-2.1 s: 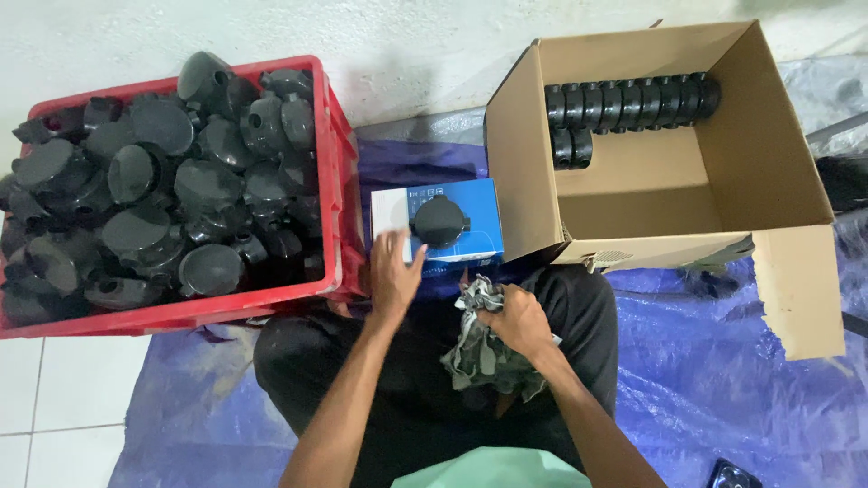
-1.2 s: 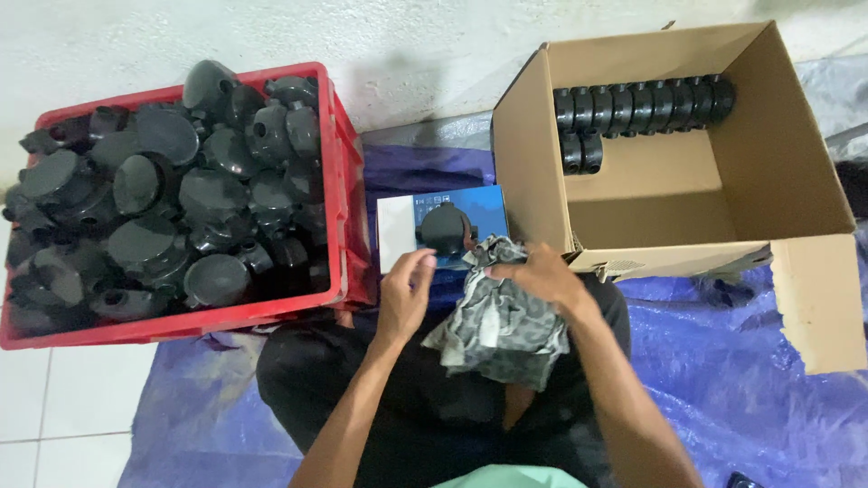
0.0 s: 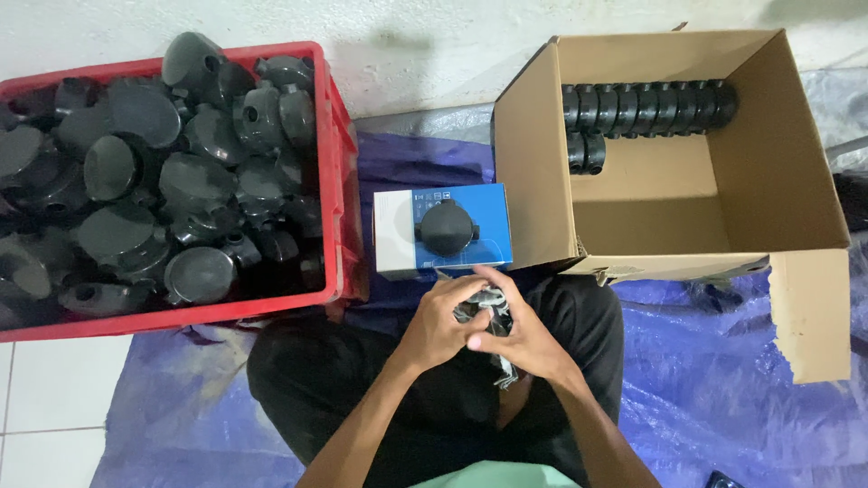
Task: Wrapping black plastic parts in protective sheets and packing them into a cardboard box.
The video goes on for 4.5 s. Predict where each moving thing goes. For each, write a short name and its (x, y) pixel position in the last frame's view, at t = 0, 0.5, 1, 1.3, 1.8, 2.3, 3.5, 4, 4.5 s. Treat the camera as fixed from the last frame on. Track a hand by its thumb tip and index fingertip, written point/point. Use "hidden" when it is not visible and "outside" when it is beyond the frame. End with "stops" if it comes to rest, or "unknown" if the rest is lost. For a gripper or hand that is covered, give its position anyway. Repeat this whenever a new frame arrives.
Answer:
grey and white patterned rag: (490, 317) (490, 313) (486, 304) (494, 335) (506, 303) (524, 268) (535, 257) (536, 269) (534, 269)
left hand: (494, 312)/(493, 283) (483, 292)/(480, 275) (495, 301)/(485, 277) (477, 297)/(470, 275) (457, 266)/(444, 225) (445, 257)/(433, 212) (452, 256)/(436, 211) (454, 254)/(437, 209) (446, 258)/(431, 202)
right hand: (467, 340)/(480, 260) (473, 326)/(486, 274) (480, 324)/(488, 277) (482, 352)/(488, 276) (481, 282)/(493, 248) (470, 267)/(449, 234) (475, 245)/(452, 218) (475, 261)/(456, 224) (474, 263)/(448, 233)

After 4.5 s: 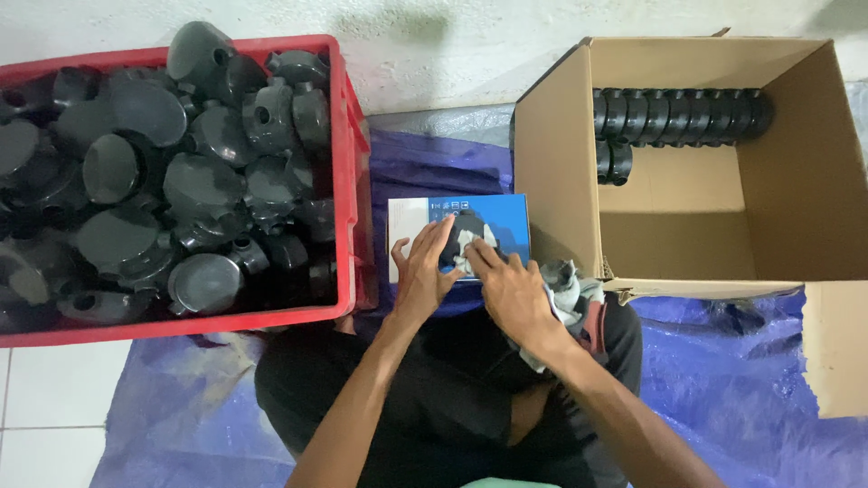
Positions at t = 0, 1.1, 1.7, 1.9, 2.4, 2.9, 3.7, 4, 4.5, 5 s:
grey and white patterned rag: (559, 296) (548, 281) (550, 286) (553, 273) (556, 291) (557, 270) (556, 308) (554, 312) (541, 320) (539, 321)
left hand: (464, 275)/(452, 218) (456, 272)/(430, 206) (461, 274)/(431, 205) (468, 275)/(432, 206) (458, 274)/(431, 205) (463, 277)/(434, 205) stops
right hand: (495, 284)/(468, 251) (475, 272)/(446, 254) (487, 280)/(457, 246) (491, 250)/(463, 220) (496, 284)/(460, 255) (496, 277)/(454, 258) (503, 289)/(482, 246) (504, 283)/(487, 238) (507, 284)/(497, 237) (506, 278)/(497, 238)

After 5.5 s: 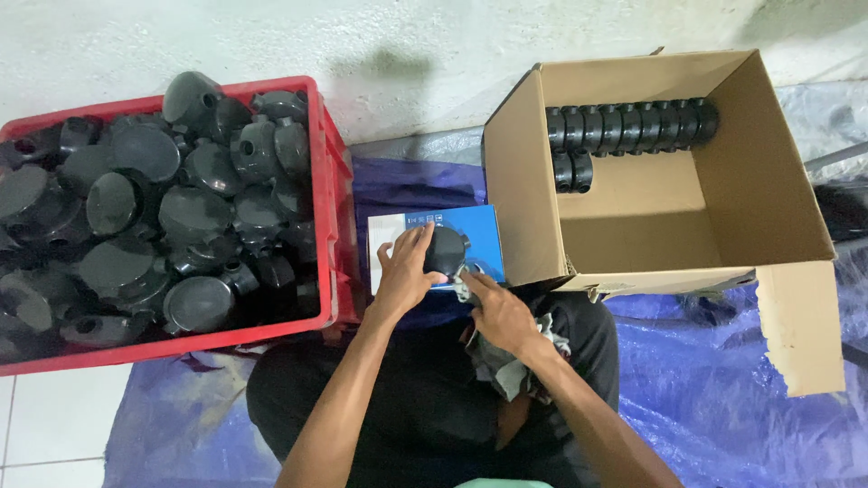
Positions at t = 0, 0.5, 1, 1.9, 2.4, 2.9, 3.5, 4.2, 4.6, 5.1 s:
grey and white patterned rag: (507, 352) (479, 336) (488, 317) (481, 327) (494, 322) (486, 334) (466, 358) (503, 341) (494, 332) (499, 322)
left hand: (446, 280)/(431, 224) (449, 273)/(427, 232) (448, 274)/(427, 233) (448, 273)/(427, 232) (450, 274)/(428, 233) (450, 272)/(427, 233) (445, 271)/(428, 233) (443, 280)/(433, 233) (456, 270)/(427, 236) (436, 283)/(439, 244)
right hand: (475, 312)/(459, 276) (466, 293)/(461, 251) (469, 274)/(460, 236) (474, 289)/(467, 247) (480, 278)/(472, 240) (471, 289)/(467, 254) (452, 320)/(455, 271) (491, 297)/(484, 263) (475, 287)/(470, 257) (478, 277)/(473, 246)

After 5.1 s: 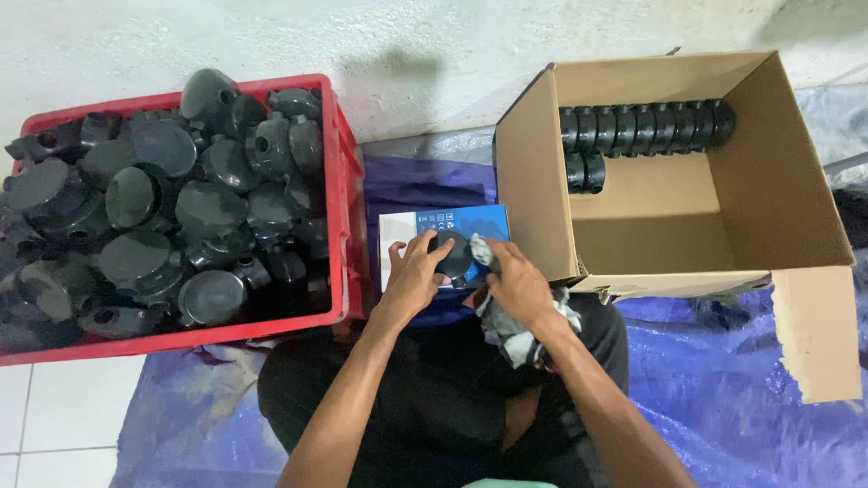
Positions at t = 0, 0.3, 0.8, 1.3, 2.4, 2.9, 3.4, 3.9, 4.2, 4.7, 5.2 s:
grey and white patterned rag: (510, 321) (489, 336) (506, 327) (505, 325) (501, 327) (488, 354) (476, 354) (508, 344) (505, 325) (492, 361) (496, 321)
right hand: (490, 275)/(485, 245) (476, 296)/(473, 252) (482, 286)/(471, 246) (486, 286)/(471, 245) (486, 286)/(478, 249) (472, 311)/(468, 275) (462, 305)/(468, 273) (488, 302)/(489, 264) (480, 285)/(472, 244) (463, 319)/(456, 279) (463, 283)/(455, 239)

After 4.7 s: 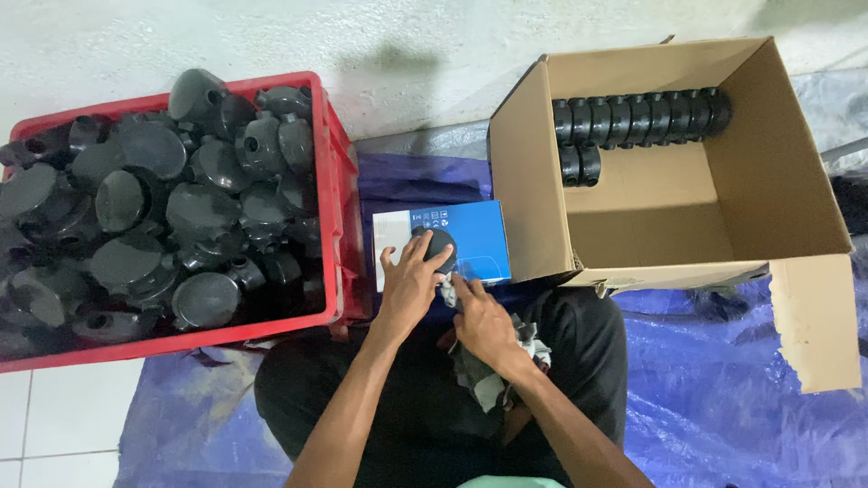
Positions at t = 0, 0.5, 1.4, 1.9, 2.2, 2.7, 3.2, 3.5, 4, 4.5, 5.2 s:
round black plastic junction box: (434, 252) (431, 248) (435, 251) (437, 256) (439, 254) (438, 258) (437, 258) (440, 258) (453, 253) stops
grey and white patterned rag: (490, 359) (492, 319) (480, 338) (495, 328) (488, 321) (490, 325) (488, 318) (484, 326) (493, 339) (524, 323) (507, 339)
left hand: (439, 277)/(450, 248) (443, 275)/(435, 240) (445, 275)/(435, 241) (436, 283)/(445, 251) (445, 278)/(442, 246) (443, 285)/(440, 253) (440, 286)/(441, 254) (443, 284)/(444, 250) (452, 283)/(470, 235) (458, 286)/(455, 234) (452, 277)/(443, 224)
right hand: (459, 317)/(452, 277) (458, 281)/(449, 237) (463, 292)/(459, 257) (474, 285)/(468, 252) (469, 276)/(459, 240) (466, 282)/(461, 247) (465, 274)/(456, 240) (463, 279)/(461, 245) (480, 297)/(480, 249) (480, 303)/(466, 257) (472, 316)/(462, 268)

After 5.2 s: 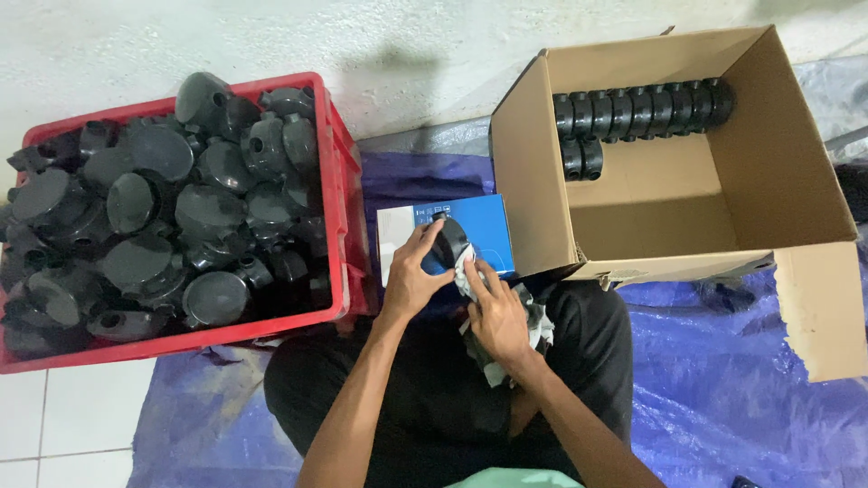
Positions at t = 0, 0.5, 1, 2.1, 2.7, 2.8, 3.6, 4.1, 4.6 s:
round black plastic junction box: (449, 243) (431, 232) (430, 239) (437, 254) (436, 250) (434, 248) (432, 254) (426, 255) (424, 252)
grey and white patterned rag: (510, 329) (496, 310) (489, 306) (476, 323) (479, 320) (481, 329) (507, 322) (495, 312) (497, 309)
left hand: (455, 269)/(445, 216) (437, 259)/(418, 208) (431, 260)/(431, 208) (444, 269)/(439, 224) (442, 268)/(433, 220) (442, 268)/(429, 220) (444, 269)/(428, 225) (435, 275)/(422, 229) (433, 273)/(416, 229)
right hand: (475, 307)/(465, 260) (464, 283)/(447, 236) (462, 284)/(445, 235) (468, 286)/(454, 243) (469, 289)/(455, 243) (475, 294)/(458, 254) (489, 287)/(488, 233) (465, 285)/(451, 254) (459, 280)/(438, 249)

